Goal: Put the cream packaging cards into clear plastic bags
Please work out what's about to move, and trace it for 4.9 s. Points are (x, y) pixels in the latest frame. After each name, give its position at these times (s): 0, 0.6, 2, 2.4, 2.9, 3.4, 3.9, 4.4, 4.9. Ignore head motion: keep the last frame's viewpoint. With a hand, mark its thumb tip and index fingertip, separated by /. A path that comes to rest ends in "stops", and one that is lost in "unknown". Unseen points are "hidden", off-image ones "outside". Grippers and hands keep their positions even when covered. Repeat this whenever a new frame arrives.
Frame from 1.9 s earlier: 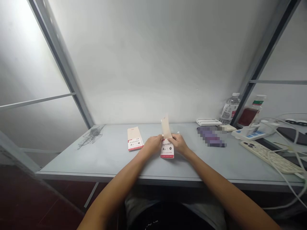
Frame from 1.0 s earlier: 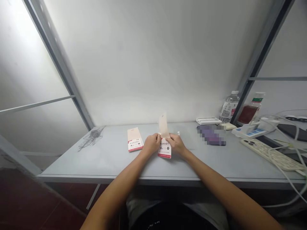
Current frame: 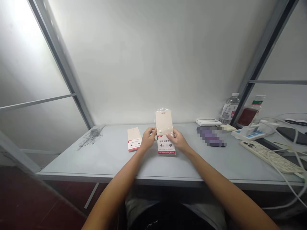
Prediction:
cream packaging card with red edge: (165, 132) (165, 131) (141, 132) (139, 140) (135, 139) stops
clear plastic bag: (165, 130) (164, 130) hidden (183, 138) stops
left hand: (157, 130)/(159, 132) (157, 129)/(160, 131) (137, 128)/(137, 132) (140, 130)/(137, 129) (167, 143)/(168, 148) (167, 143)/(168, 148) (157, 131)/(156, 139) (152, 128)/(152, 137) (155, 130)/(153, 139)

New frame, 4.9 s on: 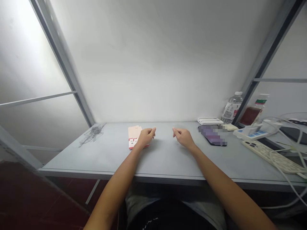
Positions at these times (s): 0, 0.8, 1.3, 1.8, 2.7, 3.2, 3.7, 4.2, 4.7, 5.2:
cream packaging card with red edge: (134, 136) (139, 137) (140, 137) (141, 138) (153, 137) (157, 140) (154, 141) (151, 143) (149, 142) (149, 138)
clear plastic bag: (185, 136) (185, 136) (185, 137) (185, 137) (181, 135) (176, 131) (173, 133) (169, 138) (169, 140) (162, 142)
left hand: (155, 129)/(154, 137) (142, 132)/(134, 132) (141, 136)/(134, 137) (144, 137)/(136, 139) (153, 130)/(153, 134) (156, 131)/(155, 137) unknown
right hand: (173, 129)/(175, 138) (188, 128)/(191, 130) unknown

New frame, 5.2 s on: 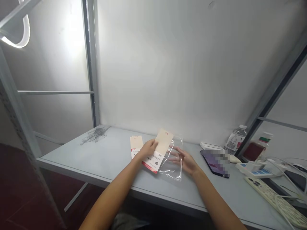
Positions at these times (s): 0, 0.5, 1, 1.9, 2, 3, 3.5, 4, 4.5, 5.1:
cream packaging card with red edge: (158, 151) (158, 150) (160, 151) (167, 156) (167, 157) (172, 156) (172, 152) (171, 153) (170, 154) (166, 149)
clear plastic bag: (172, 158) (170, 159) (169, 158) (177, 157) (178, 158) (190, 156) (186, 151) (187, 151) (187, 152) (177, 149)
left hand: (159, 142)/(157, 147) (157, 140)/(156, 146) (158, 141)/(158, 145) (166, 149)/(167, 152) (167, 150)/(166, 152) (169, 149)/(162, 150) (168, 148)/(163, 150) (168, 147)/(164, 145) (169, 149)/(168, 153) (162, 144)/(159, 144)
right hand: (176, 147)/(170, 146) (172, 150)/(167, 150) (170, 151)/(166, 152) (174, 148)/(171, 148) (174, 148)/(171, 147) (176, 148)/(171, 149) (171, 151)/(169, 153) (171, 152)/(168, 153) stops

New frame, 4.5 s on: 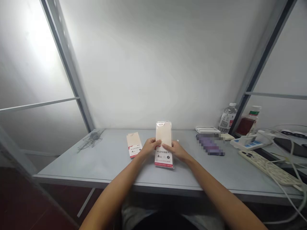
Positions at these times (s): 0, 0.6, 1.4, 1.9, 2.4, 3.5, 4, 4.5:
cream packaging card with red edge: (164, 145) (160, 142) (166, 154) stops
cream packaging card with red edge: (134, 144) (134, 144) (135, 146) (131, 147) (139, 140) (159, 148) (156, 144) (155, 148)
clear plastic bag: hidden hidden (184, 146) (184, 145) hidden (176, 144) (171, 142) (175, 141)
left hand: (162, 141)/(162, 145) (156, 137)/(153, 137) (142, 146)/(131, 142) (137, 146)/(128, 143) (139, 137)/(138, 136) (158, 144)/(158, 146) (153, 143)/(153, 144) (155, 144)/(155, 145)
right hand: (164, 145)/(160, 145) (164, 145)/(162, 144) (180, 145)/(191, 144) (183, 145)/(190, 144) unknown

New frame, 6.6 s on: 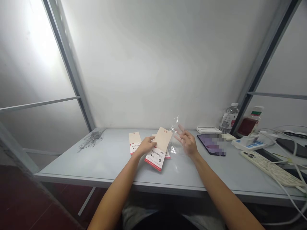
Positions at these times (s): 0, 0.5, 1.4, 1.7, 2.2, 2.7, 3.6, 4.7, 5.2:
cream packaging card with red edge: (159, 149) (159, 144) (157, 138) (157, 138) (157, 137) (163, 141) (168, 145) (166, 147) (161, 140)
clear plastic bag: (177, 136) (175, 137) (172, 141) (169, 140) (169, 139) (166, 141) (168, 144) (166, 147) (161, 140)
left hand: (157, 144)/(160, 139) (158, 140)/(159, 135) (154, 135)/(153, 128) (154, 135)/(153, 128) (154, 134)/(153, 130) (157, 135)/(159, 131) (159, 135)/(157, 144) (164, 143)/(161, 147) (157, 137)/(155, 139)
right hand: (180, 135)/(183, 139) (179, 138)/(180, 139) (176, 138)/(167, 137) (173, 140)/(165, 138) (172, 140)/(164, 138) (169, 138)/(161, 143) (167, 140)/(164, 143) (165, 142)/(161, 145) (164, 145)/(162, 146)

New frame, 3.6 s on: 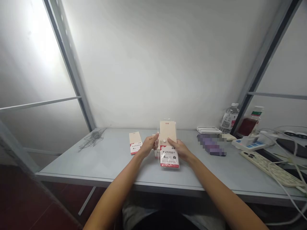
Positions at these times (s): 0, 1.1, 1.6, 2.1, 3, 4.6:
cream packaging card with red edge: (168, 144) (166, 146) (161, 139) (160, 146) stops
clear plastic bag: (168, 144) (166, 146) (161, 139) (160, 146) stops
clear plastic bag: hidden hidden hidden hidden (181, 148) (174, 138)
left hand: (159, 135)/(157, 144) (164, 143)/(161, 147) (157, 137)/(155, 139) (151, 141)/(147, 140) (140, 146)/(130, 138) (141, 139)/(136, 141)
right hand: (167, 139)/(164, 143) (165, 142)/(161, 145) (164, 145)/(162, 146) (173, 141)/(175, 140) (182, 143)/(184, 143) (178, 137)/(177, 137)

